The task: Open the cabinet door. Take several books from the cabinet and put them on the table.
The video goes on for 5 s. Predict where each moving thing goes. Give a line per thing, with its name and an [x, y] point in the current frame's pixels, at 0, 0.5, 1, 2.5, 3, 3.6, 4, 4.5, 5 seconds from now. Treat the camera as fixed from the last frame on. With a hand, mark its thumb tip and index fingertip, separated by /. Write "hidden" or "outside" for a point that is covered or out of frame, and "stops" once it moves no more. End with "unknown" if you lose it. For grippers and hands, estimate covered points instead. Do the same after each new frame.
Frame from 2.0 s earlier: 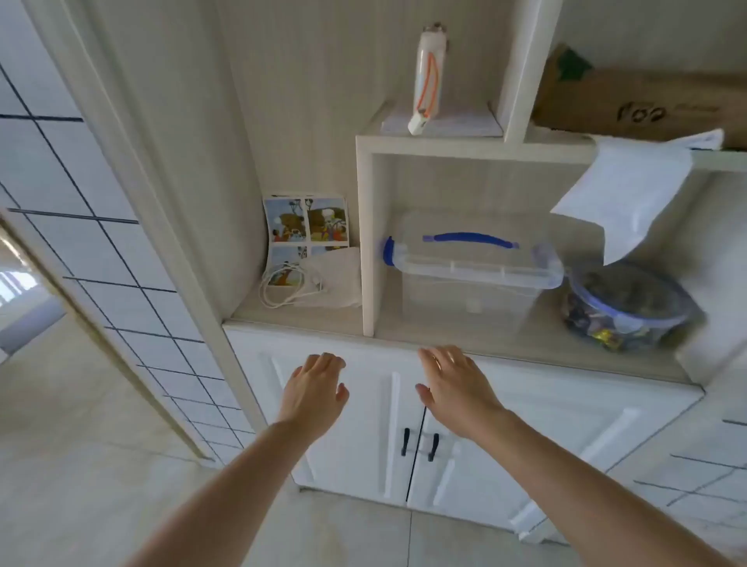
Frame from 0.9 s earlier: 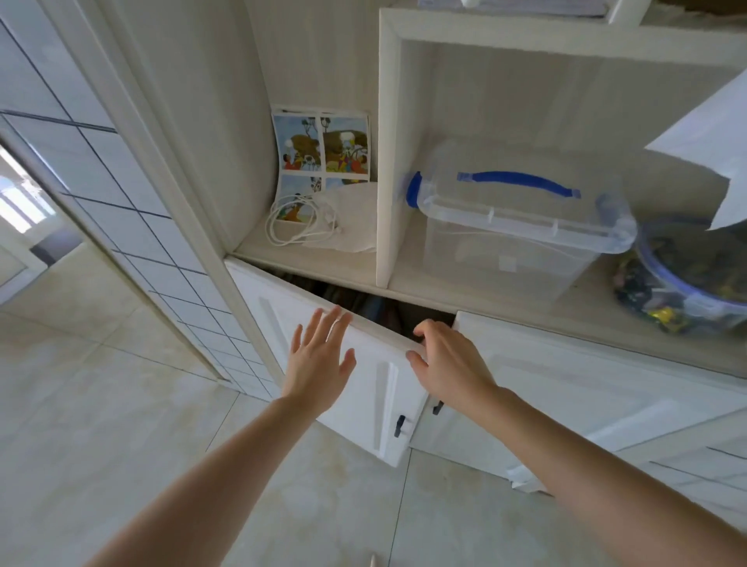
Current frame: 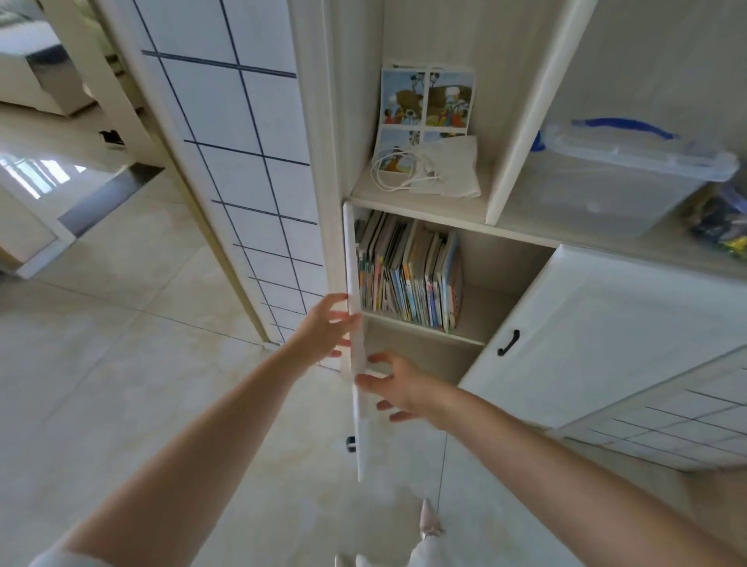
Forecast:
white cabinet door with black handle: [355, 345] [305, 341] [291, 340] [298, 298] stops
stack of books with orange and blue covers: [449, 281] [449, 281] [449, 281] [444, 285] [445, 286] [459, 280] [447, 303] [435, 319] [430, 324]
left hand: [360, 316]/[349, 297] [276, 318]/[278, 309] [258, 306]/[261, 297] [442, 301]/[428, 284] [450, 306]/[434, 289] [464, 301]/[443, 288] [449, 329]/[433, 312] [426, 340]/[414, 318] [419, 341]/[406, 325]
right hand: [353, 374]/[366, 362] [241, 358]/[265, 354] [276, 345]/[291, 338] [434, 275]/[437, 274] [434, 266]/[441, 261] [447, 278]/[463, 265] [442, 287]/[450, 290] [452, 310]/[446, 286] [445, 314]/[442, 286]

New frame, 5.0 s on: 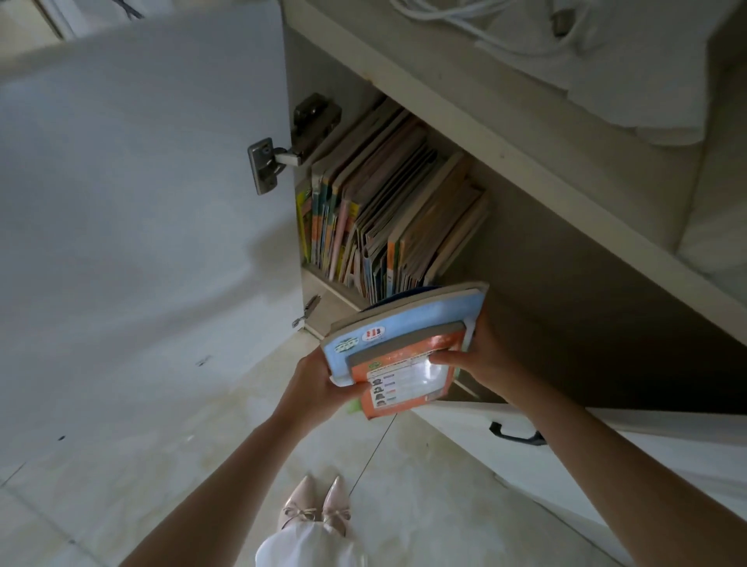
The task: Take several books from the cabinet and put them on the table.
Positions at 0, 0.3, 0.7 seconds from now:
stack of books with orange and blue covers: [405, 348] [411, 417] outside
left hand: [368, 386]/[359, 344] [356, 432]/[336, 365] outside
right hand: [434, 357]/[453, 298] [448, 404]/[461, 338] outside/[420, 501]

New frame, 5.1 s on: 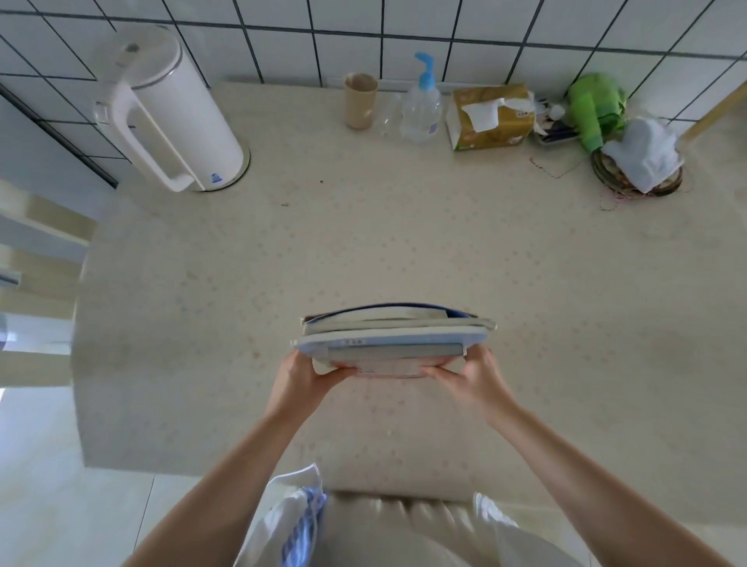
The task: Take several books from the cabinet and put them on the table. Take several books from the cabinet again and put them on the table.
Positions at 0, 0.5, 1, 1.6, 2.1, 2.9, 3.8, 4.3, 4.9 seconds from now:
stack of books with orange and blue covers: [393, 344] [368, 296] [353, 299] [346, 305] [346, 305] hidden hidden hidden hidden
left hand: [357, 371]/[338, 338] [334, 305]/[328, 306] [318, 309]/[308, 304] [362, 325]/[361, 294] [475, 501]/[498, 493] outside unknown
right hand: [422, 370]/[437, 335] [396, 296]/[413, 295] [385, 316]/[395, 301] [425, 362]/[442, 332] outside outside unknown

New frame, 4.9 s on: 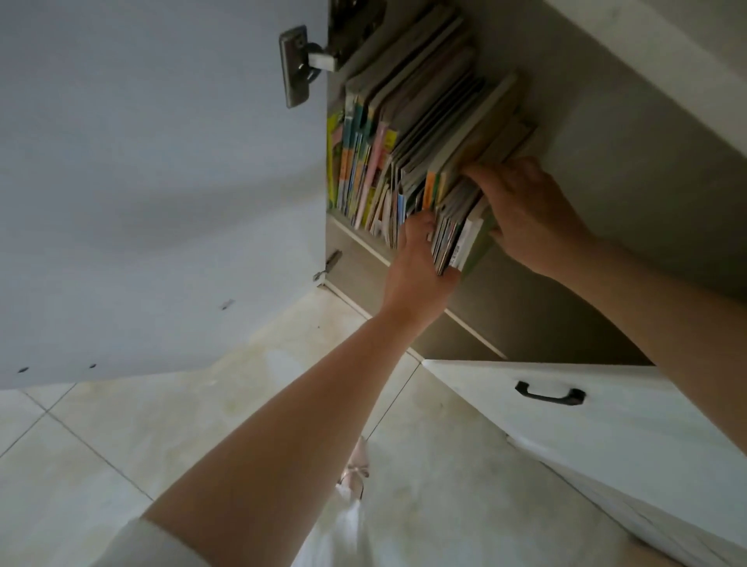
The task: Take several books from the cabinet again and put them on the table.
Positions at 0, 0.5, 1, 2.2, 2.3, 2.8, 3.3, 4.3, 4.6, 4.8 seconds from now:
stack of books with green cover: [476, 205] [489, 220] [485, 241] [446, 273] [445, 272] [430, 294] [391, 409] outside hidden hidden
left hand: [450, 269]/[433, 218] [470, 278]/[450, 229] [451, 285]/[430, 261] [406, 318]/[400, 283] [406, 319]/[401, 282] [392, 334]/[383, 297] [332, 483]/[308, 397] unknown
right hand: [496, 230]/[469, 169] [501, 241]/[474, 201] [488, 277]/[457, 231] [478, 305]/[488, 216] [477, 303]/[481, 224] [471, 320]/[475, 262] [475, 421]/[503, 350] unknown

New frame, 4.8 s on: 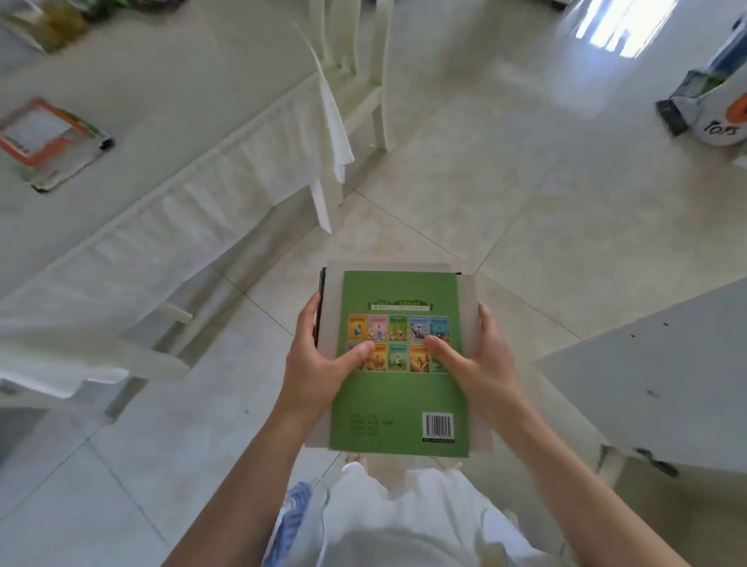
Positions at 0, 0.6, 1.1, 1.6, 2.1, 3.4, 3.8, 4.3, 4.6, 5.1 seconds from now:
stack of books with green cover: [397, 360] [206, 251] [127, 138] [75, 78] [99, 51] [104, 56] [36, 68] outside outside outside
left hand: [375, 345]/[326, 293] [195, 259]/[144, 239] [115, 157]/[68, 155] [73, 101]/[24, 92] [106, 78]/[35, 67] [113, 96]/[78, 92] [36, 102]/[17, 108] outside outside outside
right hand: [422, 343]/[455, 308] [235, 238]/[256, 208] [150, 134]/[158, 110] [94, 73]/[121, 66] [126, 63]/[139, 26] [139, 69]/[131, 47] [57, 64]/[67, 63] [10, 96]/[29, 93] [19, 107]/[32, 97] [9, 96]/[32, 89]

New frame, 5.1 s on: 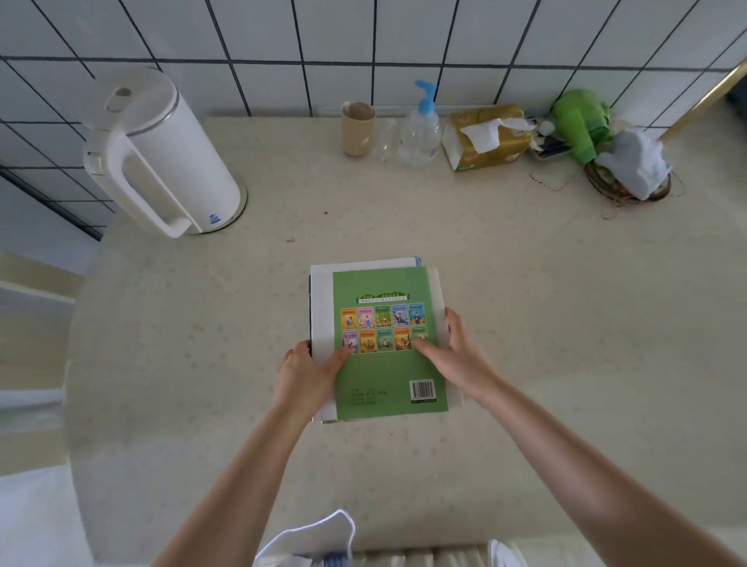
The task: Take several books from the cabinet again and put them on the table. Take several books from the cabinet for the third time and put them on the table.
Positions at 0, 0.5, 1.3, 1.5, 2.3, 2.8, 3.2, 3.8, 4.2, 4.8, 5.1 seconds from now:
left hand: [347, 344]/[324, 347] [426, 353]/[423, 312] outside outside unknown
right hand: [410, 337]/[435, 307] [518, 416]/[533, 381] outside unknown

